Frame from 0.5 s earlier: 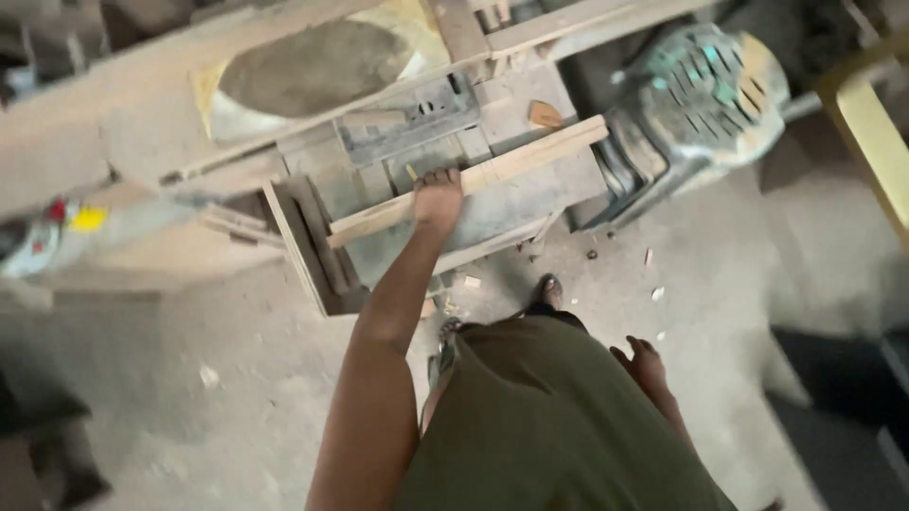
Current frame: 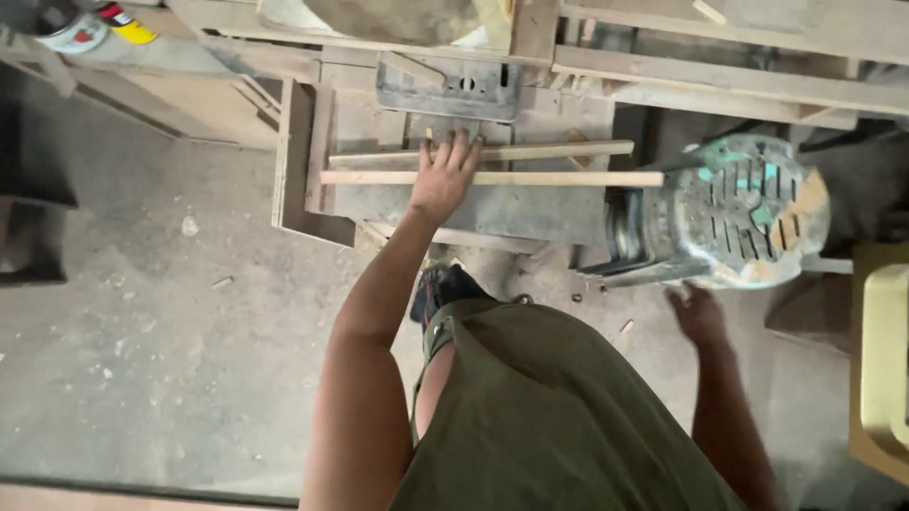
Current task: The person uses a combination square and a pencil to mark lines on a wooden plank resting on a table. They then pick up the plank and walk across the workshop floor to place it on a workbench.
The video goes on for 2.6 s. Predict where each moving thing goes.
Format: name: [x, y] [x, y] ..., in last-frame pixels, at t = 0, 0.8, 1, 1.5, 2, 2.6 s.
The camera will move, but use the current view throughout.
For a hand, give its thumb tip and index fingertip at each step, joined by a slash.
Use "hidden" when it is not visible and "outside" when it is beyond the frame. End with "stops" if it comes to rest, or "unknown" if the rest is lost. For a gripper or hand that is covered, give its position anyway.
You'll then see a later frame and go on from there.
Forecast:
long pale wooden strip: [481, 153] [485, 158] [484, 156] [475, 204] [485, 206] [488, 209]
long pale wooden strip: [491, 179] [479, 203] [483, 193] [480, 214] stops
left hand: [466, 171]/[474, 146] [466, 207]/[465, 188] [428, 163]/[430, 144] [434, 216]/[428, 187] [431, 224]/[432, 190] [433, 220]/[437, 191]
right hand: [665, 291]/[680, 281] [611, 163]/[627, 137] [631, 145]/[644, 137] [619, 194]/[625, 189] [624, 225]/[635, 202] [618, 228]/[634, 215]

